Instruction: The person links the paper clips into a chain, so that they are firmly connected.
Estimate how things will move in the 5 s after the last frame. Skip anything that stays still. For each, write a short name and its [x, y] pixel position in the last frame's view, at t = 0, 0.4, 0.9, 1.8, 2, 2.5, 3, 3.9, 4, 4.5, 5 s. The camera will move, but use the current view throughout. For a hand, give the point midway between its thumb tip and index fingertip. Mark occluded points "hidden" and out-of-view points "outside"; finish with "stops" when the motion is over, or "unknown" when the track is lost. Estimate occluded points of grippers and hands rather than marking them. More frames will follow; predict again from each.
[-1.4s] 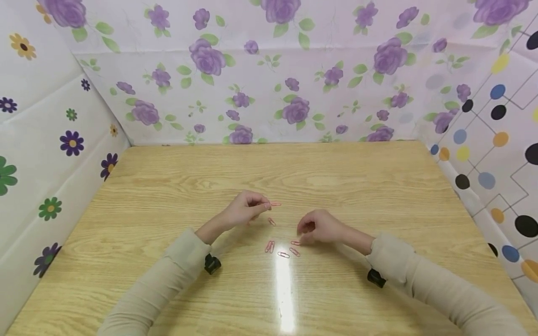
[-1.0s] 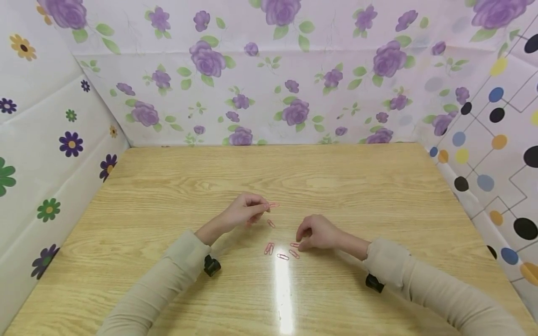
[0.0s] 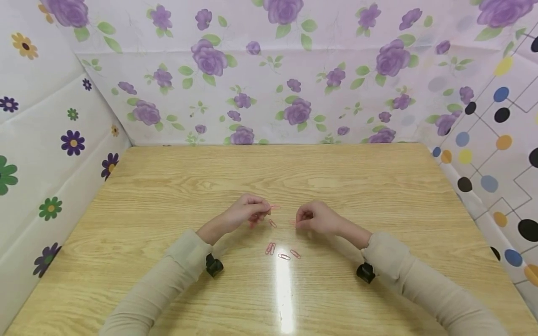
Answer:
pink paper clip chain: [261, 217] [260, 217] [260, 216] [260, 217] [258, 217] [258, 220] [253, 226] [246, 222] stops
pink paper clip: [293, 223] [290, 211] [281, 205] [282, 206] [284, 207] [281, 210] [278, 209] [263, 200] stops
pink paper clip: [272, 224] [272, 224] [272, 224] [272, 224] [272, 224] [272, 224] [272, 224] [272, 224] [272, 224] [273, 223] [276, 206]
left hand: [267, 209] [266, 209] [267, 207] [266, 209] [266, 209] [267, 210] [271, 209] [258, 200] stops
right hand: [293, 224] [289, 212] [282, 206] [283, 207] [285, 207] [282, 209] [279, 208] [271, 221] [270, 222] [273, 223] [276, 208]

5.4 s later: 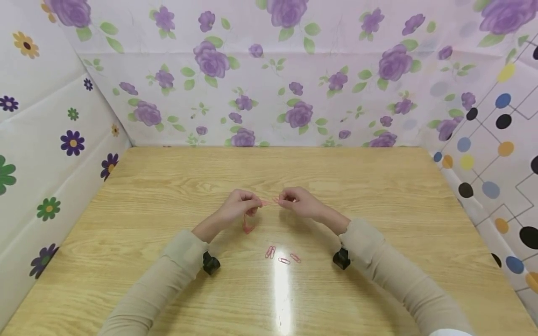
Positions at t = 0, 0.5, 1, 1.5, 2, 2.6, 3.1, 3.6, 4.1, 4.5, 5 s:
right hand: [277, 202] [273, 201] [274, 203] [276, 203] [275, 200] [275, 200] [288, 216] [291, 243] [291, 253] [290, 255] [289, 257]

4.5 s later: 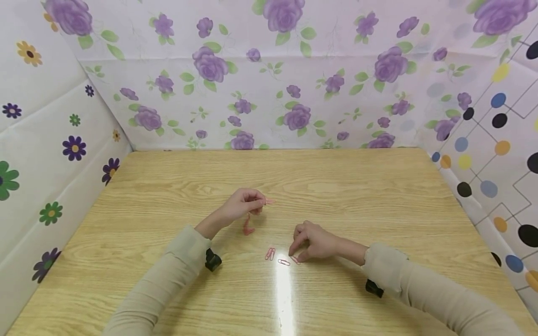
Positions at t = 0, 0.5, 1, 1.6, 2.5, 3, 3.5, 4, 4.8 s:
pink paper clip: [295, 259] [294, 261] [295, 254] [294, 225] [281, 200] [276, 197] [277, 196] [276, 198] [272, 200]
right hand: [290, 256] [289, 258] [291, 254] [290, 221] [282, 198] [274, 196] [278, 197] [277, 198] [274, 202]

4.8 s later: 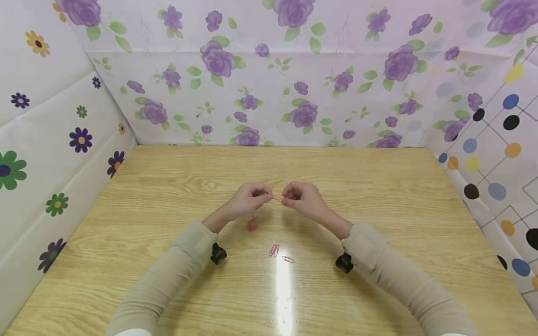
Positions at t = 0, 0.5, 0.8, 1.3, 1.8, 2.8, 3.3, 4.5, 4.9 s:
pink paper clip: [277, 197] [269, 192] [268, 190] [269, 192] [271, 194] [276, 199] [274, 196] hidden hidden
pink paper clip: [272, 250] [272, 250] [272, 250] [274, 252] [281, 235] [280, 199] stops
left hand: [270, 196] [262, 192] [261, 190] [261, 191] [264, 194] [269, 198] [267, 195] [272, 199] [271, 198]
right hand: [279, 199] [277, 228] [272, 241] [273, 248] [279, 230] [281, 200] stops

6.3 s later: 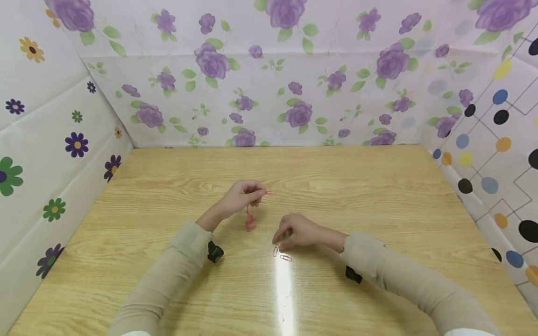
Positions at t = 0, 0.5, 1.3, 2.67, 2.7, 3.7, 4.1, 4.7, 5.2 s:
pink paper clip: [276, 250] [275, 250] [283, 223] [281, 200] [281, 200] [276, 199] [278, 200] [278, 202] [272, 198]
left hand: [263, 194] [264, 194] [265, 195] [270, 199] [270, 199] [268, 195] [264, 195] [272, 202] [266, 199]
right hand: [273, 244] [274, 247] [281, 218] [278, 197] [278, 197] [273, 203] [280, 204] [280, 204] [285, 236]

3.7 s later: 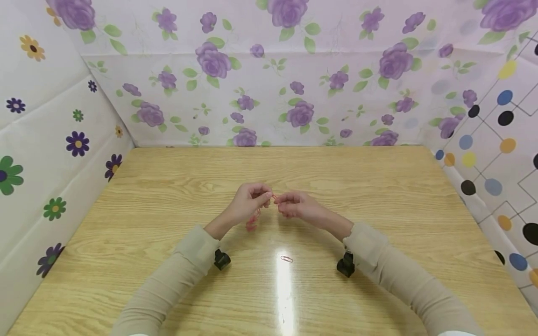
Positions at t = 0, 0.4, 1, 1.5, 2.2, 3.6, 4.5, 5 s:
pink paper clip: [287, 259] [287, 259] [287, 259] [287, 259] [285, 260] [290, 202] stops
right hand: [274, 203] [281, 204] [281, 204] [286, 236] [286, 258] [291, 202] [288, 200] [290, 198]

